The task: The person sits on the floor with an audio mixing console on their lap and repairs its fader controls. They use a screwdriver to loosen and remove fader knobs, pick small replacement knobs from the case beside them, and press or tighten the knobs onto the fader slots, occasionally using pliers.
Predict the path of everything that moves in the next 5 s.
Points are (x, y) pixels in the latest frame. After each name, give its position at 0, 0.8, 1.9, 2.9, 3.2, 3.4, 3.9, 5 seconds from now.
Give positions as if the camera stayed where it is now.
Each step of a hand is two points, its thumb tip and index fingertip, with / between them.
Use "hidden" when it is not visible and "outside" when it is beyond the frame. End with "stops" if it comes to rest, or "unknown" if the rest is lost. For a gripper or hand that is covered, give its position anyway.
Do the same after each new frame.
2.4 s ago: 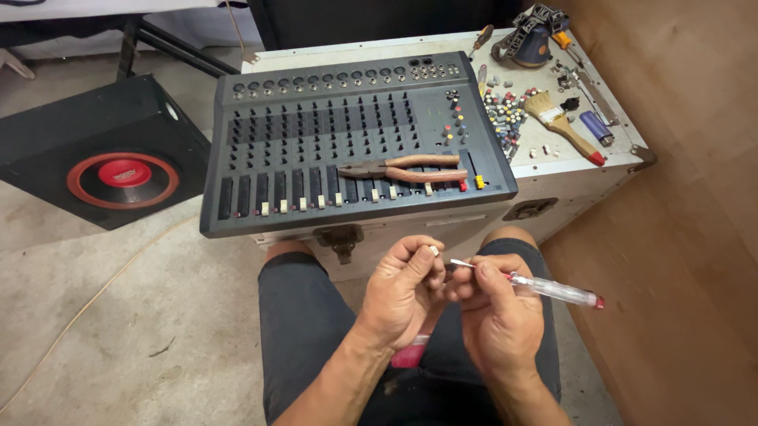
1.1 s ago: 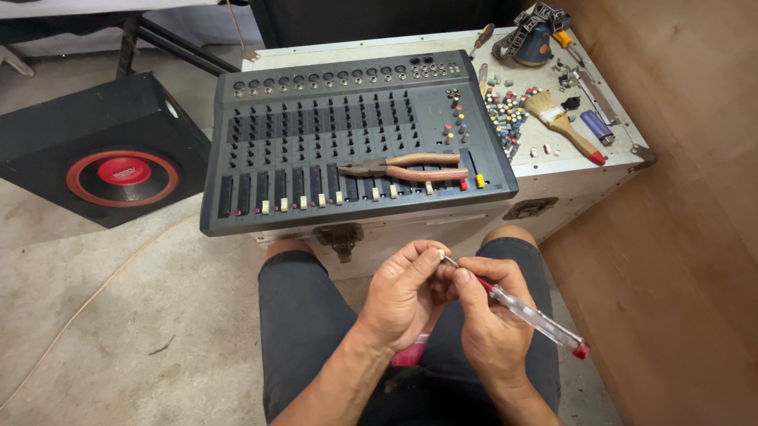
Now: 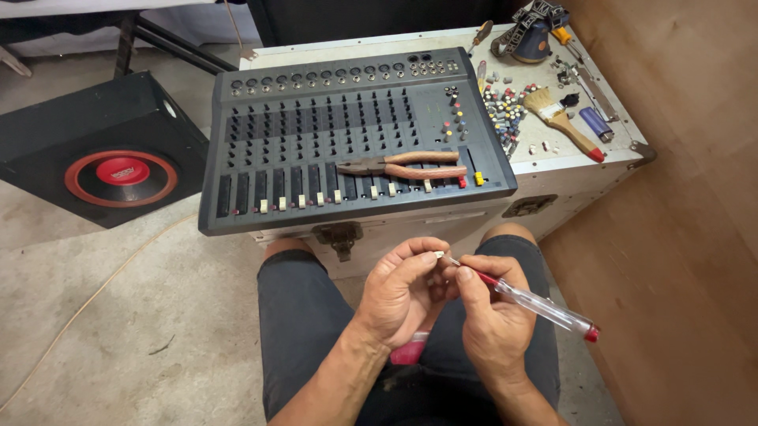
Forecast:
clear tester screwdriver with red cap: (528, 301) (500, 311) (516, 328) (558, 354) (558, 362) (610, 328) (601, 327) (617, 266)
small white knob cap: (439, 254) (424, 258) (436, 273) (444, 285) (457, 296) (512, 267) (511, 262) (528, 251)
left hand: (428, 256)/(440, 248) (410, 255)/(426, 250) (426, 275)/(444, 271) (430, 283)/(449, 284) (444, 299)/(462, 291) (494, 274)/(509, 264) (501, 262)/(513, 254) (521, 246)/(531, 244)
right hand: (465, 273)/(468, 263) (449, 278)/(446, 269) (464, 296)/(460, 288) (499, 317)/(495, 314) (499, 327)/(499, 317) (542, 298)/(547, 286) (539, 289)/(546, 282) (573, 270)/(558, 273)

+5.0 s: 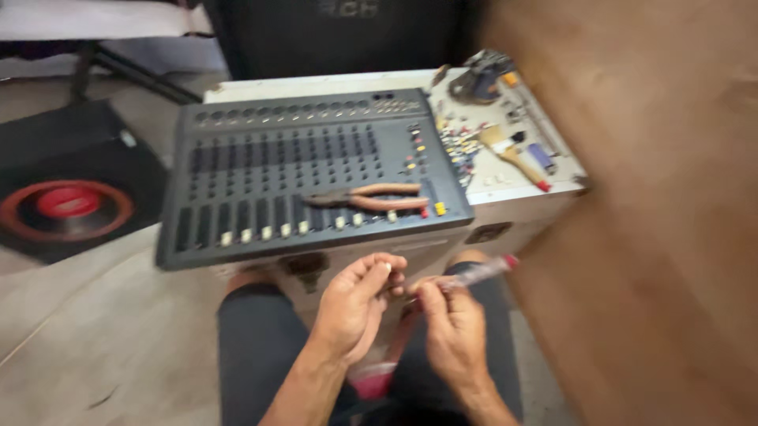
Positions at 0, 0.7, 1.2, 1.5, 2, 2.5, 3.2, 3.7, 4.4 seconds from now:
clear tester screwdriver with red cap: (464, 278) (462, 232) (403, 263) (417, 263) (422, 240) (418, 197) (362, 163) (263, 181) (199, 236)
pliers with worn orange handles: (365, 198) (365, 198) (365, 198) (365, 198) (365, 198) (365, 198) (365, 198) (367, 174) (324, 168)
small white knob cap: (387, 267) hidden hidden hidden (473, 166) (470, 123) hidden hidden hidden
left hand: (381, 263)/(391, 260) (459, 263)/(470, 258) (407, 237)/(424, 236) (415, 226)/(433, 231) (424, 213)/(439, 218) (419, 176)/(433, 184) (370, 171)/(379, 173) (278, 181)/(282, 175) (217, 237)/(217, 227)
right hand: (425, 284)/(415, 288) (429, 282)/(426, 284) (417, 253)/(420, 228) (430, 237)/(430, 214) (473, 166)/(479, 163) (469, 127)/(473, 125) (368, 117)/(370, 102) (329, 158)/(322, 146) (194, 139)/(198, 151)

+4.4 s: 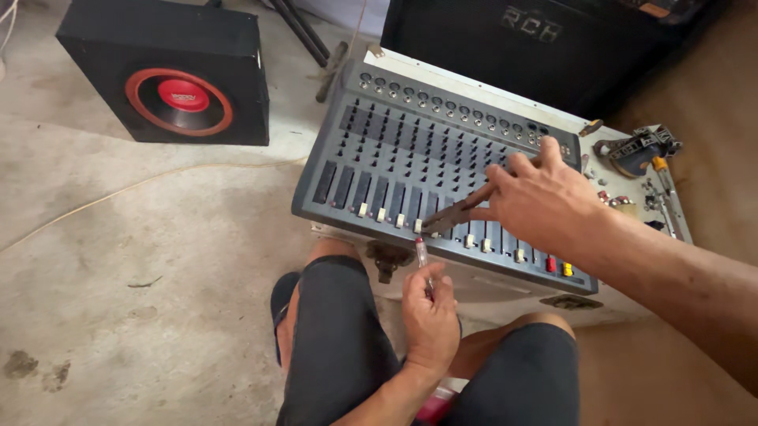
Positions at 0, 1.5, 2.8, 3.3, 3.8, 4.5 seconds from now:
clear tester screwdriver with red cap: (425, 270) (402, 260) (389, 218) (440, 226) (445, 240) (477, 281)
pliers with worn orange handles: (470, 207) (441, 203) (472, 188) (503, 241) (501, 225) (497, 228)
small white knob cap: hidden (391, 218) (395, 197) hidden hidden hidden
left hand: (446, 281)/(443, 269) (421, 266)/(418, 255) (405, 225)/(412, 221) (454, 226)/(460, 230) (454, 242)/(460, 243) (472, 261)/(483, 259)
right hand: (507, 211)/(486, 211) (470, 209)/(454, 173) (496, 192)/(479, 183) (538, 259)/(538, 243) (545, 251)/(514, 232) (533, 258)/(531, 233)

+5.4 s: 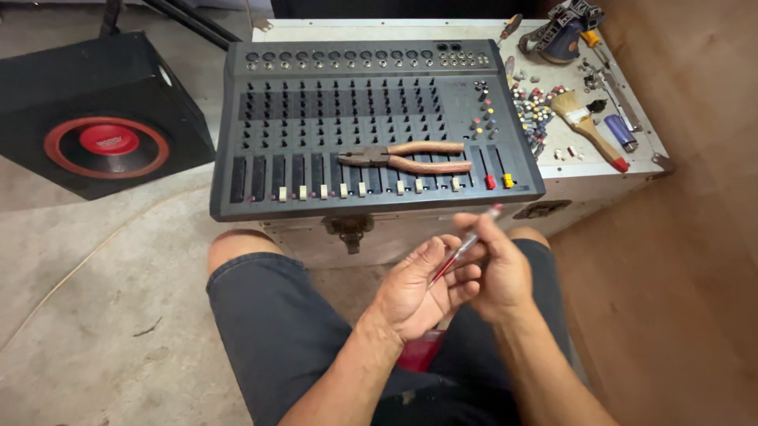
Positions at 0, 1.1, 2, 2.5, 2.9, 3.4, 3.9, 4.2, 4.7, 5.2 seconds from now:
clear tester screwdriver with red cap: (464, 246) (468, 271) (521, 300) (483, 287) (491, 296) (512, 306) stops
small white knob cap: hidden hidden (439, 238) (425, 227) (433, 236) (446, 245) stops
left hand: (431, 245)/(452, 245) (413, 237)/(418, 226) (428, 240)/(440, 230) (413, 225)/(426, 221) (421, 233)/(434, 230) (437, 242)/(448, 240) stops
right hand: (489, 220)/(462, 222) (426, 262)/(436, 263) (469, 264)/(483, 261) (440, 251)/(452, 246) (447, 258)/(459, 253) (464, 267)/(475, 264) stops

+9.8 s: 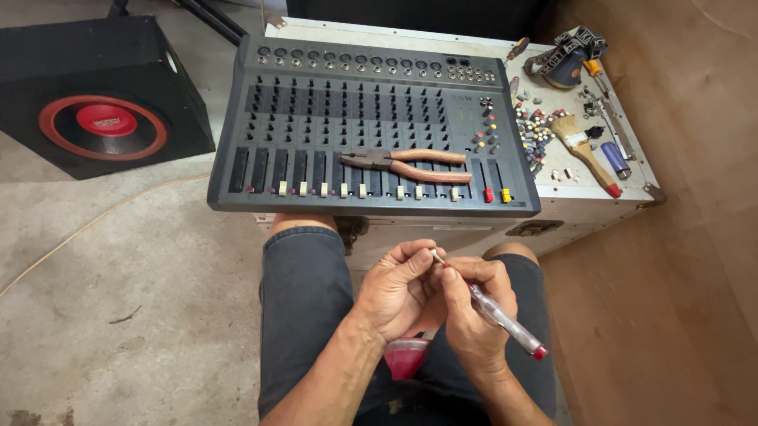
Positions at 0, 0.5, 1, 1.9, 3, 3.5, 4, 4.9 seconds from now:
clear tester screwdriver with red cap: (494, 310) (494, 311) (496, 311) (478, 302) (467, 300) (505, 309) (489, 305) (487, 305)
right hand: (449, 272)/(455, 271) (450, 271)/(456, 271) (455, 269)/(463, 271) (444, 262)/(447, 254) (440, 262)/(448, 251) (463, 269)/(459, 257) (445, 270)/(454, 267) (443, 269)/(450, 266)

